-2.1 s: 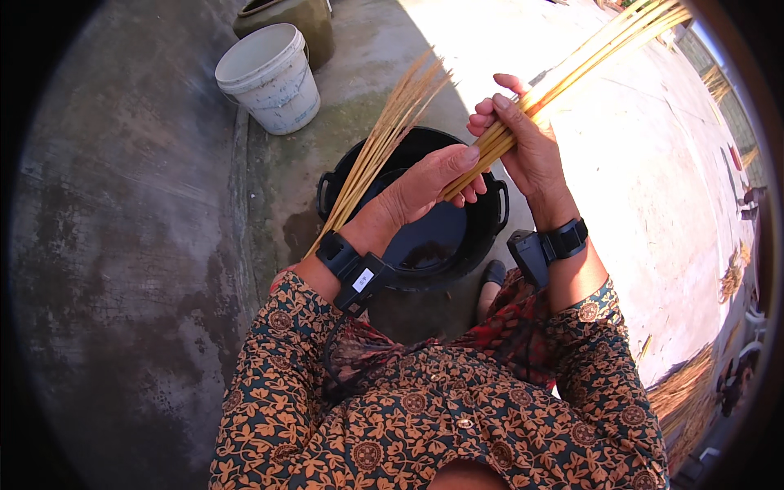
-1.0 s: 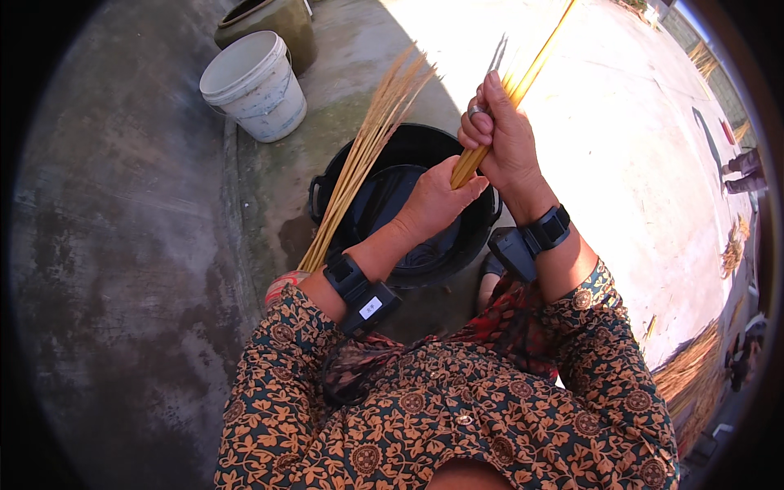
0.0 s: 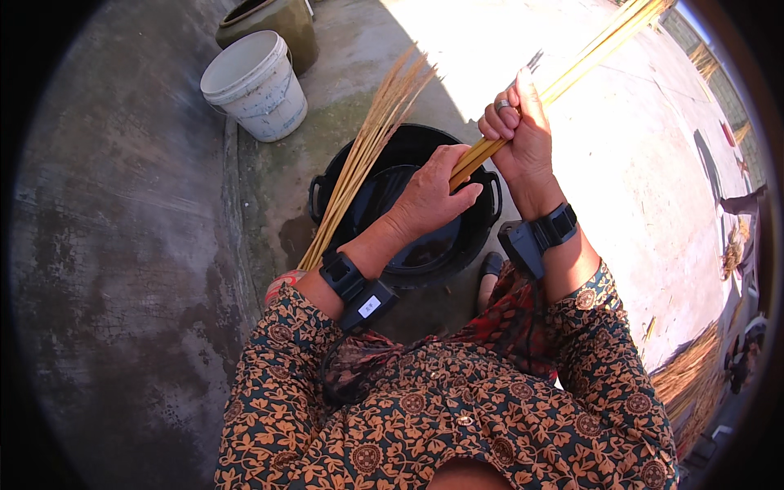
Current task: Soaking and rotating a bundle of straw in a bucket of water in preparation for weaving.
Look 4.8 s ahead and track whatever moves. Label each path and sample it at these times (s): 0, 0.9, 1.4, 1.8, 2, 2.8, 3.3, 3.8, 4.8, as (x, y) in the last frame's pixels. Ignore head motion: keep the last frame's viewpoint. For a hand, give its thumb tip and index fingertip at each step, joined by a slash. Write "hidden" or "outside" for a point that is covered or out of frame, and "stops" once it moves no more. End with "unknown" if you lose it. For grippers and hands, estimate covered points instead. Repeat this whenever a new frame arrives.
bundle of yellow straw: (527, 113) (540, 126) (541, 132) (544, 127) (538, 126) (535, 129) (527, 131) (515, 123) (512, 127)
left hand: (482, 178)/(469, 154) (438, 181)/(426, 173) (473, 209)/(458, 213) (442, 178)/(434, 163) (445, 186)/(434, 175) (434, 202)/(417, 202) (440, 197)/(433, 187) (425, 165)/(413, 156) (458, 185)/(445, 171)
right hand: (531, 73)/(517, 103) (601, 85)/(585, 102) (599, 76)/(583, 87) (609, 83)/(593, 99) (593, 79)/(581, 96) (599, 80)/(589, 103) (591, 76)/(579, 103) (583, 71)/(570, 95) (541, 71)/(532, 101)

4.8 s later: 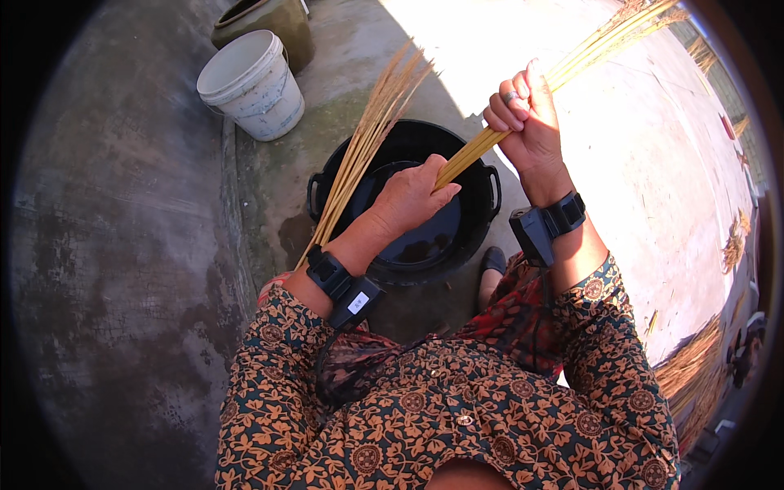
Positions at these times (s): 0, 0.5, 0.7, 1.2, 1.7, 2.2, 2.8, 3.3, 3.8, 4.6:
bundle of yellow straw: (508, 122) (492, 118) (489, 119) (483, 121) (481, 123) (473, 122) (474, 123) (457, 125) (474, 121) (489, 125)
small metal scissors: hidden (497, 68) (495, 69) (488, 72) (491, 75) hidden hidden hidden (478, 84) hidden
left hand: (456, 181)/(443, 167) (463, 179)/(465, 185) (464, 175)/(471, 175) (461, 178)/(469, 173) (454, 173)/(465, 178) (455, 165)/(463, 176) (448, 162)/(454, 163) (455, 161)/(454, 177) (463, 169)/(451, 162) (467, 167)/(446, 164)
right hand: (536, 65)/(528, 96) (507, 74)/(489, 74) (500, 78)/(480, 67) (487, 81)/(475, 72) (483, 90)/(475, 85) (468, 98)/(463, 93) (471, 99)/(460, 85) (439, 112)/(432, 102) (468, 80)/(458, 105) (517, 66)/(511, 96)

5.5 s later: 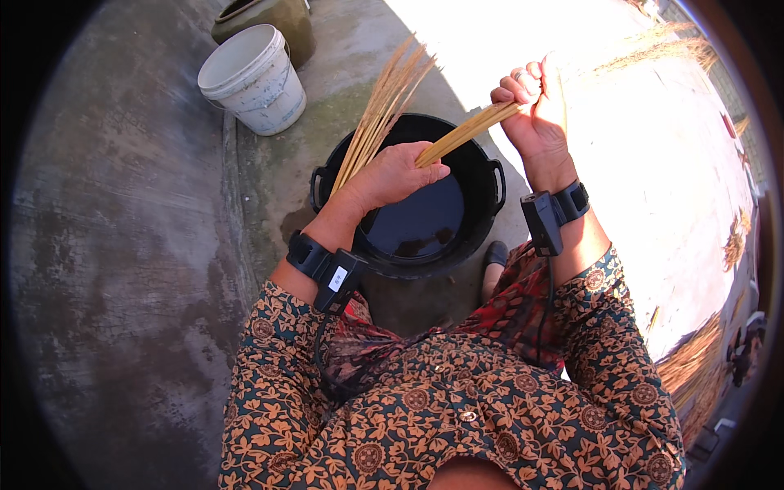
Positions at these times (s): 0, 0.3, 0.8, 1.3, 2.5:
bundle of yellow straw: (505, 110) (512, 118) (512, 115) (501, 104) (496, 88)
left hand: (446, 166)/(428, 163) (460, 185)/(444, 186) (466, 173)/(441, 181) (463, 146)/(446, 143) (483, 132)/(473, 123)
right hand: (548, 55)/(540, 78) (552, 57)/(547, 95) (553, 60)/(546, 92) (506, 49)/(499, 78) (491, 49)/(467, 67)

